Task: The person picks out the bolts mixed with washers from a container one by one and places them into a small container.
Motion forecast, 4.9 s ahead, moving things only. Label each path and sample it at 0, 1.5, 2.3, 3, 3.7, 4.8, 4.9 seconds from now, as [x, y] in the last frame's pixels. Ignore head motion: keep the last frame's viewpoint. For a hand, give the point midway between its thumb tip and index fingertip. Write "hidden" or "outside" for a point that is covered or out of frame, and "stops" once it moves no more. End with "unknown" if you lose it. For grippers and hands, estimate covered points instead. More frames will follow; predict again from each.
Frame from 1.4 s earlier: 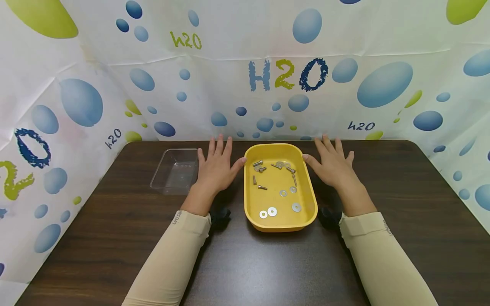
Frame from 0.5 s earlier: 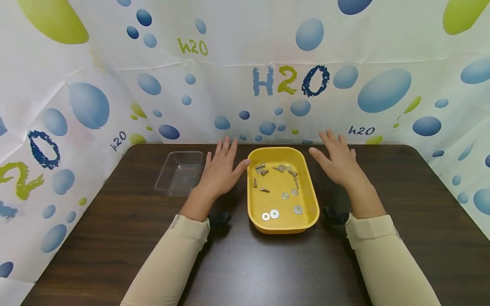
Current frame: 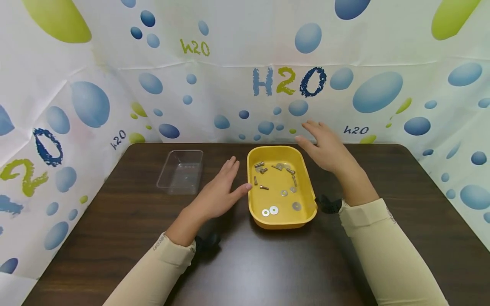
small metal bolt: [264, 188] [263, 190] [259, 182] [259, 176] [250, 161] [189, 165] [185, 169]
left hand: [240, 173] [250, 206] [249, 200] [252, 198] [216, 178] [166, 172] [164, 172]
right hand: [293, 132] [257, 190] [255, 185] [254, 175] [243, 161] [183, 165] [179, 168]

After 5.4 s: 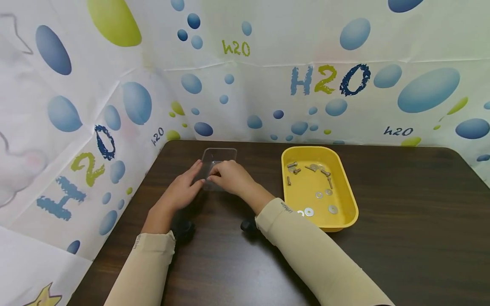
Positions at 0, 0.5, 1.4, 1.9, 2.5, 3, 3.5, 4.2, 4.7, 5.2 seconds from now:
small metal bolt: [208, 179] hidden hidden hidden [216, 186] stops
right hand: [203, 179] [202, 180] [202, 181] [202, 181] [221, 158] [257, 143] [281, 149] [284, 177] [283, 181] [282, 184]

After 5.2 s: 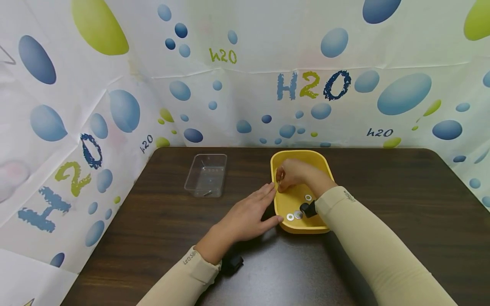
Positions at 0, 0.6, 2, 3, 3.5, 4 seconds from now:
small metal bolt: [279, 185] [280, 188] [279, 168] [271, 154] [255, 152] [232, 156]
right hand: [273, 187] [278, 191] [274, 170] [265, 156] [249, 154] [226, 158]

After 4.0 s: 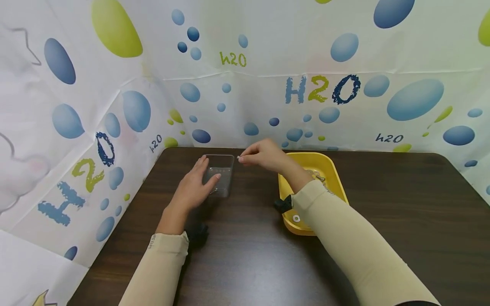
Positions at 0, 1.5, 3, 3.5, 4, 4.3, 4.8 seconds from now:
small metal bolt: [240, 158] [213, 183] [214, 173] [219, 176] stops
left hand: [209, 166] [198, 173] [198, 173] [206, 167] [227, 169] [246, 178] [274, 198]
right hand: [233, 160] [209, 188] [208, 186] [217, 177] [239, 160] [260, 155] [276, 162]

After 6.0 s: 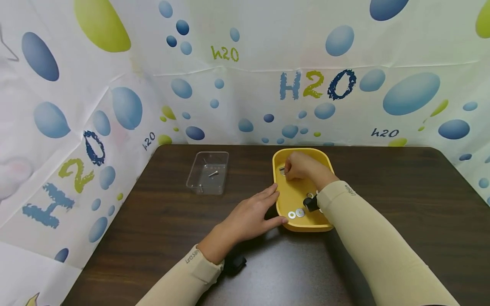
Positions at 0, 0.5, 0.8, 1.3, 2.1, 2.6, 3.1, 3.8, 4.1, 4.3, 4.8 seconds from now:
small metal bolt: [286, 173] [284, 173] [284, 171] [281, 170] [282, 165] [283, 163] [279, 162] [261, 149] [246, 151] [236, 153] [218, 168]
right hand: [281, 177] [279, 175] [279, 172] [276, 172] [277, 170] [276, 167] [271, 163] [255, 155] [240, 155] [230, 158] [213, 171]

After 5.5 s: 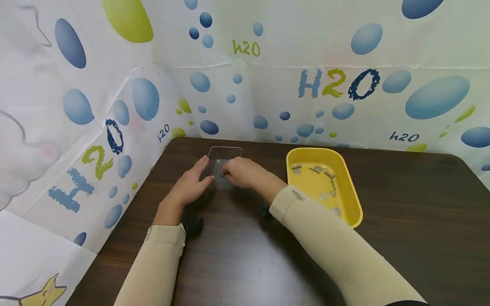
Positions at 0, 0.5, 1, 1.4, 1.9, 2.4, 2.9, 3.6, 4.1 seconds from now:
right hand: [218, 177] [219, 179] [220, 180] [219, 178] [231, 166] [264, 154] [289, 155] [304, 165] [312, 169]

